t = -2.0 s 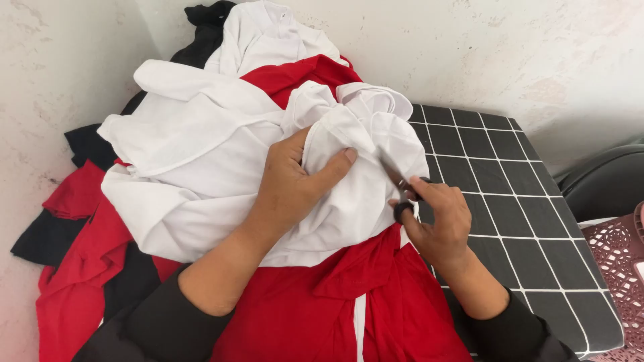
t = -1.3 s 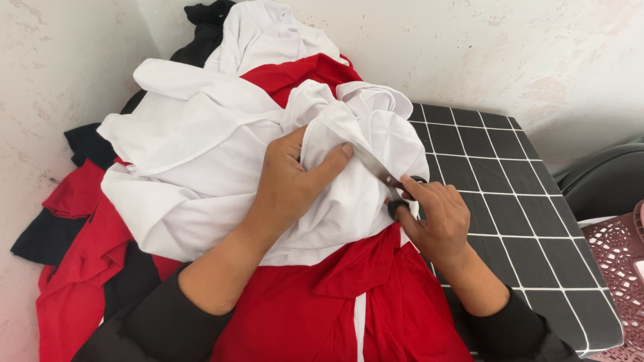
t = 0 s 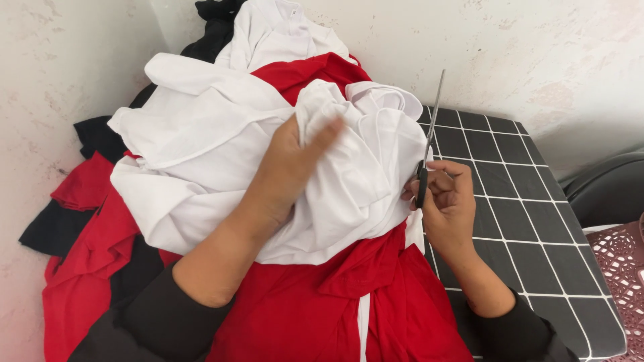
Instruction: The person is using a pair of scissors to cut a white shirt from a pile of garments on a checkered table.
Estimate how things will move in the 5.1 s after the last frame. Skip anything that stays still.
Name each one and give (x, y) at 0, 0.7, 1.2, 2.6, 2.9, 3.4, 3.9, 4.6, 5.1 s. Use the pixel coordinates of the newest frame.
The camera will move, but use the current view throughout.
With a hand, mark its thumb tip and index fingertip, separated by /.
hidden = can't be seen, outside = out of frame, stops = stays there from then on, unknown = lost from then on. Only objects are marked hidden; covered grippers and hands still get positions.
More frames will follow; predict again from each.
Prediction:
black-handled scissors: (428, 149) (401, 187) (400, 170) (407, 169) (407, 169) (384, 180) (405, 196) (415, 180) (411, 168)
left hand: (341, 116)/(341, 112) (359, 127)/(351, 131) (350, 119)/(347, 131) (323, 102)/(336, 120) (322, 100)/(333, 118) (374, 181)/(323, 160) (349, 132)/(355, 135) (320, 118)/(334, 117) (314, 113)/(335, 113)
right hand: (415, 183)/(431, 167) (401, 206)/(418, 185) (406, 194)/(414, 177) (411, 190)/(422, 174) (412, 191)/(419, 176) (398, 204)/(398, 189) (396, 211)/(424, 190) (409, 197)/(426, 178) (415, 191)/(425, 174)

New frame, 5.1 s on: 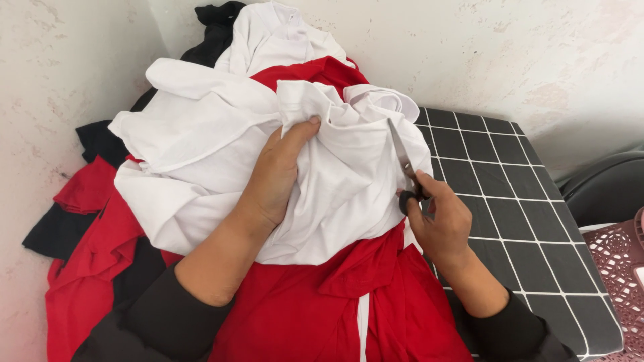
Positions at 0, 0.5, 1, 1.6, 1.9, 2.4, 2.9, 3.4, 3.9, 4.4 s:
black-handled scissors: (409, 170) (401, 185) (408, 168) (409, 166) (407, 166) (405, 175) (412, 160) (400, 172) (433, 156) (435, 157)
white shirt with XL tag: (340, 179) (340, 177) (343, 181) (343, 182) (342, 183) (345, 196) (346, 183) (342, 180) (346, 180) (333, 205)
left hand: (311, 116)/(332, 116) (319, 108)/(341, 123) (354, 143)/(354, 129) (335, 154)/(344, 135) (327, 155)/(338, 134) (380, 172)/(345, 131) (334, 135)/(339, 108) (318, 114)/(337, 100) (350, 113)/(351, 127) (313, 136)/(281, 87)
right hand: (412, 193)/(422, 176) (405, 198)/(414, 180) (413, 190)/(420, 173) (413, 191)/(421, 173) (411, 192)/(417, 173) (405, 198)/(416, 177) (417, 190)/(424, 168) (405, 196)/(412, 174) (421, 179)/(438, 160) (421, 180)/(440, 164)

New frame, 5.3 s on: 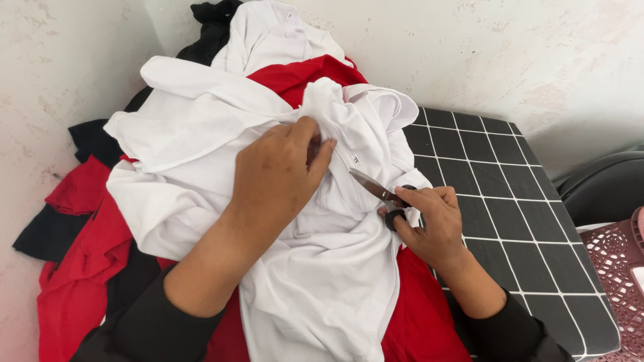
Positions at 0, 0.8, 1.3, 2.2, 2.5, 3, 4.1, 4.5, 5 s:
black-handled scissors: (386, 195) (410, 176) (380, 184) (378, 189) (373, 179) (369, 194) (394, 177) (397, 189) (392, 190)
white shirt with XL tag: (332, 206) (338, 202) (341, 189) (272, 196) (331, 202) (346, 178) (349, 184) (349, 201) (342, 214)
left hand: (327, 140)/(308, 150) (348, 142)/(364, 137) (285, 127)/(300, 116) (213, 152)/(197, 164) (318, 185)/(300, 177) (275, 138)/(293, 107) (319, 128)/(333, 117) (339, 125)/(371, 128) (334, 136)/(367, 142)
right hand: (401, 205)/(402, 192) (420, 190)/(426, 179) (413, 199)/(407, 183) (401, 202)/(406, 185) (397, 197)/(401, 181) (403, 198)/(402, 184) (407, 194)/(417, 180) (420, 195)/(421, 182) (409, 200)/(413, 188)

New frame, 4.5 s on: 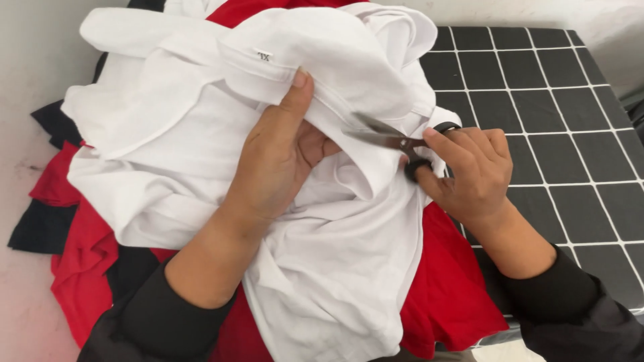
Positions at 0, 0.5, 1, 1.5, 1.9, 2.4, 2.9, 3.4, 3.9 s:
black-handled scissors: (402, 143) (396, 145) (401, 135) (393, 138) (398, 127) (417, 143) (412, 126) (402, 139) (401, 140)
white shirt with XL tag: (337, 176) (329, 194) (335, 189) (336, 191) (338, 193) (341, 197) (337, 193) stops
left hand: (306, 75)/(355, 72) (300, 93)/(351, 92) (302, 94)/(352, 92) (301, 94)/(348, 89) (330, 106)/(362, 123) (363, 140)/(365, 146) (351, 129)/(358, 137) (347, 124)/(353, 135) (346, 127)/(354, 128)
right hand: (432, 146)/(432, 131) (418, 154)/(421, 139) (427, 150)/(423, 137) (424, 149)/(418, 136) (427, 143)/(419, 130) (427, 158)/(439, 137) (430, 143)/(432, 129) (423, 147)/(429, 132) (426, 148)/(430, 133)

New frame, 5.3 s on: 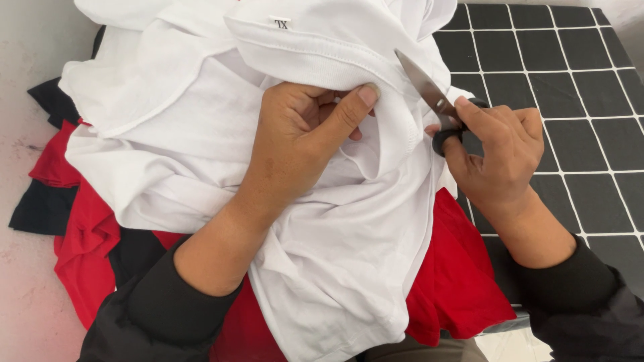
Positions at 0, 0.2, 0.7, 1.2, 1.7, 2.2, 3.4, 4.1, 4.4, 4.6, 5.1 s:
black-handled scissors: (442, 107) (433, 104) (430, 125) (443, 106) (446, 84) (443, 84) (437, 142) (420, 122) (422, 122) (406, 141) (427, 129)
white shirt with XL tag: (354, 169) (354, 169) (354, 169) (352, 160) (316, 134) (325, 146) (330, 151) (329, 145) (331, 144) (333, 142) (340, 141)
left hand: (373, 94)/(378, 102) (372, 93)/(379, 95) (372, 93)/(379, 100) (332, 63)/(347, 67) outside (426, 265)/(402, 259) (328, 56)/(323, 93) (291, 34)/(305, 54) (283, 30)/(295, 50) (283, 30)/(294, 53) (286, 31)/(299, 54)
right hand: (455, 121)/(461, 107) (444, 121)/(458, 105) (443, 130)/(458, 111) (439, 120)/(459, 103) (449, 112)/(465, 92) (442, 113)/(459, 92) (443, 134)/(456, 124) (453, 134)/(441, 124) (441, 136)/(442, 125) (438, 143)/(434, 132) (441, 142)/(449, 125)

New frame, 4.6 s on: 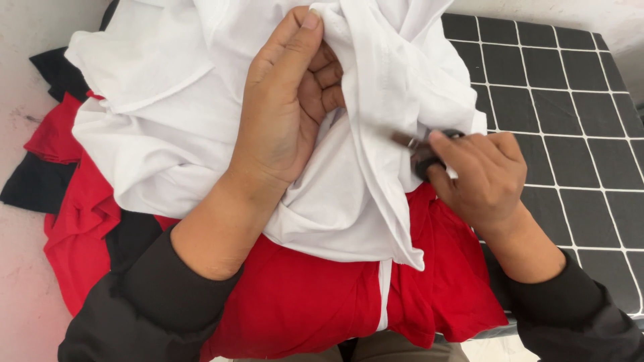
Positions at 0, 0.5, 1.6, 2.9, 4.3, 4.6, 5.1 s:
black-handled scissors: (413, 144) (434, 134) (436, 114) (441, 107) (456, 119) (453, 118) (450, 110)
white shirt with XL tag: (352, 136) (360, 135) (370, 136) (374, 142) (370, 143) (374, 145) (377, 158)
left hand: (315, 18)/(323, 43) (319, 20)/(329, 45) (360, 45)/(360, 59) (402, 81)/(382, 89) (397, 74)/(395, 86) (408, 85)/(400, 92) (417, 100)/(390, 104)
right hand: (444, 148)/(442, 136) (446, 148)/(456, 131) (460, 139)/(461, 119) (462, 135)/(462, 114) (444, 143)/(472, 118) (467, 142)/(468, 121) (461, 139)/(465, 119)

